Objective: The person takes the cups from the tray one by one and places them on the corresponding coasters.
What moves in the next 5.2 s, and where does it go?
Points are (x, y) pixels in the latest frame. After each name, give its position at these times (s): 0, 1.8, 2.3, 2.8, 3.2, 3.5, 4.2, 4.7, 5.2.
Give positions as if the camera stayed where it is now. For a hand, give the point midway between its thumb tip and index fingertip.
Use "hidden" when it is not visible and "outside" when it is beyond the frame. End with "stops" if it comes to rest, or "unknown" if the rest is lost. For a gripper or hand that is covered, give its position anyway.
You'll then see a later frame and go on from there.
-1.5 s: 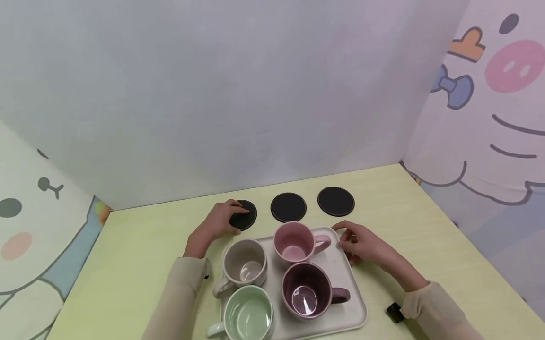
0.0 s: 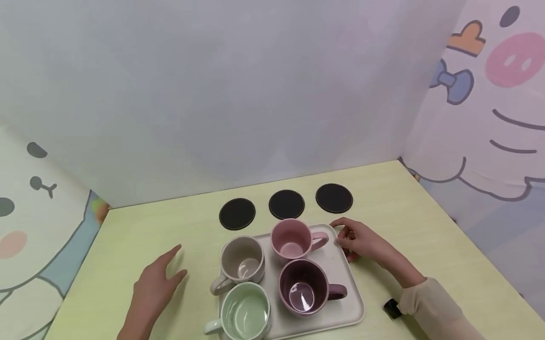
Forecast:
round black coaster: hidden hidden hidden outside (125, 321) (140, 299) (164, 259) (179, 240) (185, 227)

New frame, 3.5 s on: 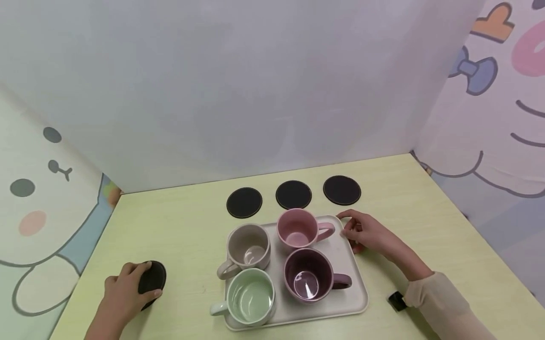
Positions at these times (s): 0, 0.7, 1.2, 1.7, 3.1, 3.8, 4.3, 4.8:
round black coaster: (150, 280) (173, 244) (187, 227) (193, 214) stops
left hand: (151, 281) (174, 244) (189, 227) (197, 211) (219, 221) (233, 239) (233, 244) (232, 245)
right hand: (342, 228) (342, 228) (342, 228) (342, 229) (343, 227) (329, 225) (326, 235) (329, 239)

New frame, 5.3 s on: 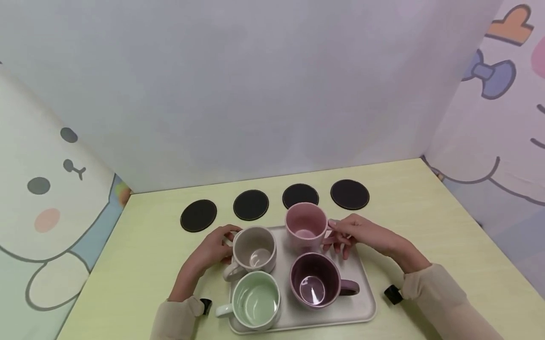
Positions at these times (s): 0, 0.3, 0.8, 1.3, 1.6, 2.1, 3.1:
pink mug: (307, 227) (310, 208) (332, 187) (353, 179) stops
right hand: (343, 237) (339, 226) (353, 209) (369, 202) stops

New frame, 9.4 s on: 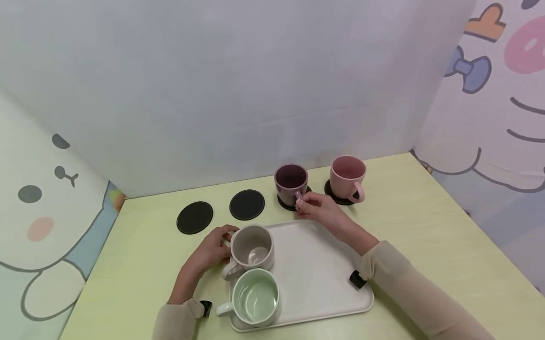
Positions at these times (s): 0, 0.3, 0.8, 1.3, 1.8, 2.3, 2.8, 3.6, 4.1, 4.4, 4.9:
left hand: (234, 246) (232, 247) (233, 245) (234, 244) (228, 247) (227, 260) (225, 269) (229, 274) (228, 278) (225, 278) (221, 278)
right hand: (298, 208) (300, 210) (310, 210) (319, 213) (328, 214) (332, 213) (339, 218) stops

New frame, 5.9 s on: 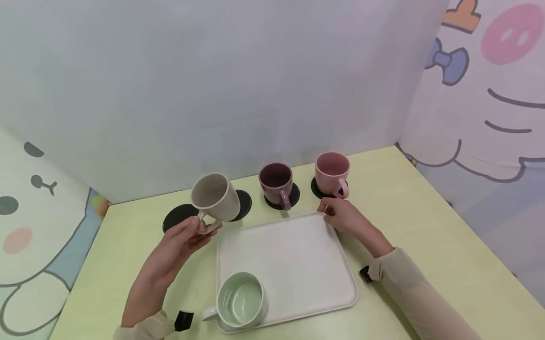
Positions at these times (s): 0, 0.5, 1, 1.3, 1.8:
left hand: (197, 230) (206, 215) (215, 213) (220, 211) unknown

